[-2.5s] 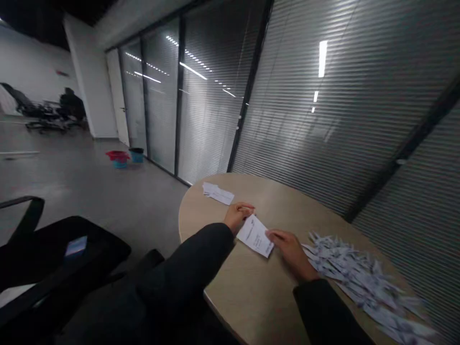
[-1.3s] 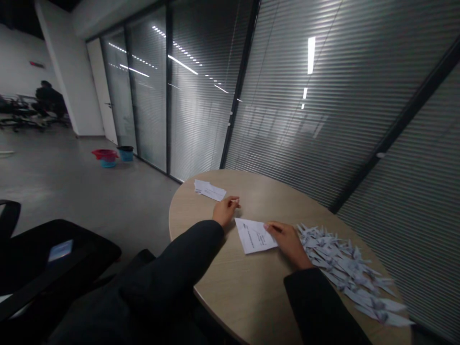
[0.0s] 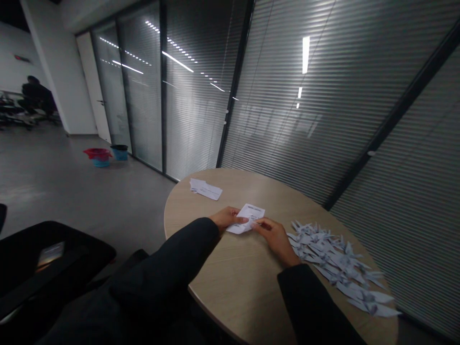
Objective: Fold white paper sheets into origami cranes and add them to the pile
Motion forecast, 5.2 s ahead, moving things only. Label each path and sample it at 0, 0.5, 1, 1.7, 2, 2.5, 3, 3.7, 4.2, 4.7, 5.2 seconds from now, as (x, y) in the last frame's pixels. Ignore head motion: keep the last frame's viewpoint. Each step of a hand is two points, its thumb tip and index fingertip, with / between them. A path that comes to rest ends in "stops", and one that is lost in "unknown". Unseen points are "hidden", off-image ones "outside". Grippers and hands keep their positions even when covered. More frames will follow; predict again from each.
white printed paper sheet: (247, 218) (249, 220) (250, 220) (248, 221) (251, 217) (251, 218) (250, 218) (250, 219) (254, 223) stops
left hand: (250, 222)/(250, 221) (251, 227)/(254, 226) (252, 220)/(254, 226) (253, 231)/(255, 225) (253, 232)/(255, 225) (253, 228)/(253, 227) (253, 224)/(254, 226) (253, 223)/(253, 227) (257, 228)/(255, 234) (257, 232)/(254, 234) (256, 233)/(254, 233)
right hand: (252, 224)/(252, 224) (254, 221)/(257, 226) (254, 221)/(260, 227) (254, 221)/(259, 228) (256, 220)/(261, 226) (255, 220)/(268, 206) (255, 222)/(263, 207) (257, 221)/(261, 209) (255, 223)/(258, 210) stops

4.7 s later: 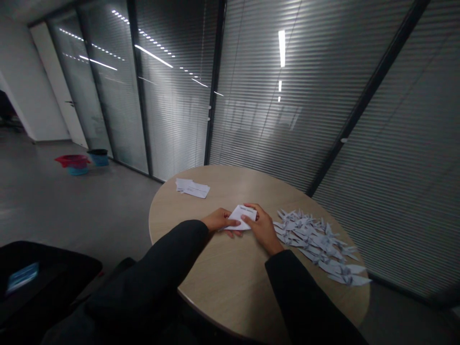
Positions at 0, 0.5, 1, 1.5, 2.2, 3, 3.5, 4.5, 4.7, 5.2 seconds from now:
left hand: (244, 225)/(242, 227) (243, 226)/(242, 227) (237, 211)/(233, 210) (234, 207)/(233, 205) (234, 205)/(235, 206) (234, 209)/(235, 204) (234, 212)/(230, 211) (234, 205)/(232, 201) (239, 211)/(236, 207) (244, 212)/(239, 211)
right hand: (244, 216)/(244, 206) (244, 216)/(245, 206) (248, 211)/(254, 202) (246, 215)/(251, 207) (245, 223)/(248, 215) (247, 223)/(249, 216) (249, 220)/(250, 213) (243, 226)/(246, 213) (243, 224)/(246, 214) (239, 228)/(242, 222)

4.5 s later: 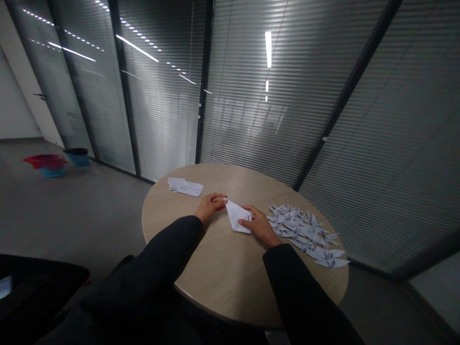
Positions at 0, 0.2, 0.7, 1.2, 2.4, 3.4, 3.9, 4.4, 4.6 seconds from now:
white printed paper sheet: (239, 217) (239, 215) (237, 219) (238, 222) (234, 229) (233, 230) (233, 231) (232, 229) (231, 225)
left hand: (229, 202)/(226, 198) (234, 207)/(231, 204) (239, 208)/(234, 207) (241, 209)/(237, 209) (237, 201)/(235, 208) (233, 201)/(229, 212) (236, 204)/(234, 213) stops
right hand: (238, 221)/(240, 209) (238, 219)/(240, 209) (235, 224)/(236, 218) (234, 224)/(234, 223) (231, 232)/(230, 230) (229, 233)/(228, 231) (227, 230)/(229, 230) (226, 229)/(227, 229) (228, 226)/(228, 225)

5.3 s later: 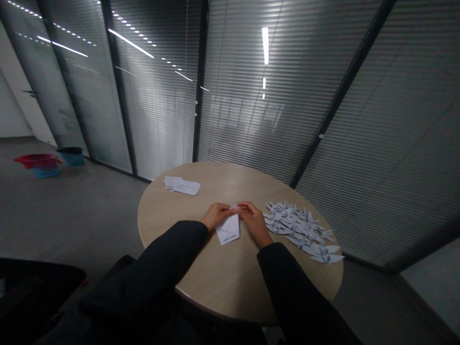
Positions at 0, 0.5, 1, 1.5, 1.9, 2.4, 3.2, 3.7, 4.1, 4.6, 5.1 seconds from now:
white printed paper sheet: (229, 228) (237, 227) (241, 224) (240, 220) (240, 220) (242, 223) (244, 225) (244, 223) (244, 223) (235, 229) (232, 229)
left hand: (238, 209)/(230, 219) (245, 219)/(238, 227) (244, 218)/(238, 228) (242, 213)/(238, 224) (241, 211)/(237, 219) (244, 214)/(241, 221) (243, 217)/(240, 225) (242, 216)/(240, 223) (242, 216)/(241, 223) (241, 215)/(237, 223) (241, 212)/(238, 221)
right hand: (235, 208)/(235, 208) (245, 205)/(243, 207) (249, 202)/(248, 205) (240, 206)/(238, 214) (239, 208)/(237, 211) (241, 206)/(240, 209) (250, 202)/(247, 205) (255, 200)/(250, 203) (254, 201)/(250, 203) (242, 204)/(238, 205) (239, 206)/(235, 207)

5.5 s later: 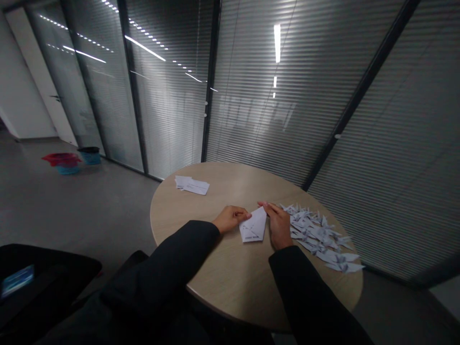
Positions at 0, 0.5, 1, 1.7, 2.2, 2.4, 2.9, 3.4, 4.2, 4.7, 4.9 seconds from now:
white printed paper sheet: (254, 226) (264, 219) (257, 220) (247, 216) (250, 222) (249, 221) (244, 212) (243, 218) (241, 221) (239, 221) (241, 217)
left hand: (254, 216)/(250, 223) (248, 210)/(247, 215) (248, 223)/(255, 206) (243, 205)/(243, 208) (247, 212)/(246, 211) (247, 212)/(246, 211) (238, 201)/(233, 202) (244, 209)/(241, 212) (242, 204)/(242, 211) (237, 198)/(241, 205) (233, 197)/(242, 206)
right hand: (262, 203)/(257, 203) (279, 200)/(274, 200) (269, 201)/(264, 200) (252, 208)/(254, 199) (252, 213)/(260, 199) (256, 215)/(259, 201) (253, 211)/(258, 199) (251, 209)/(250, 208) (249, 212)/(242, 209) (248, 214)/(241, 210) (251, 212)/(244, 207)

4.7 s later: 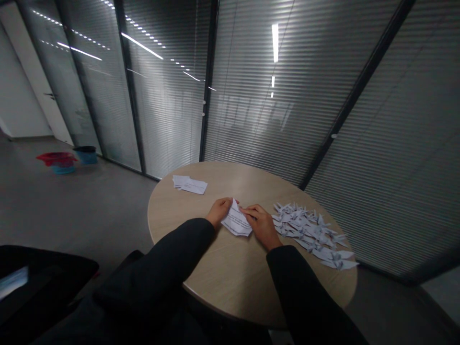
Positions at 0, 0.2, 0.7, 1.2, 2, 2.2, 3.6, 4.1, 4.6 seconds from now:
white printed paper sheet: (236, 220) (238, 216) (241, 215) (240, 217) (232, 215) (234, 216) (241, 219) (243, 218) (247, 222)
left hand: (234, 197)/(239, 204) (230, 196)/(239, 205) (237, 199)/(247, 206) (242, 205)/(246, 209) (234, 199)/(235, 204) (237, 202)/(234, 202) (241, 204)/(241, 206) (241, 204)/(238, 205) (244, 213)/(244, 210)
right hand: (246, 213)/(238, 209) (248, 211)/(241, 207) (251, 209)/(245, 204) (247, 211)/(242, 204) (242, 213)/(241, 200) (244, 214)/(240, 207) (245, 213)/(238, 208) (252, 209)/(248, 207) (251, 208)/(251, 203)

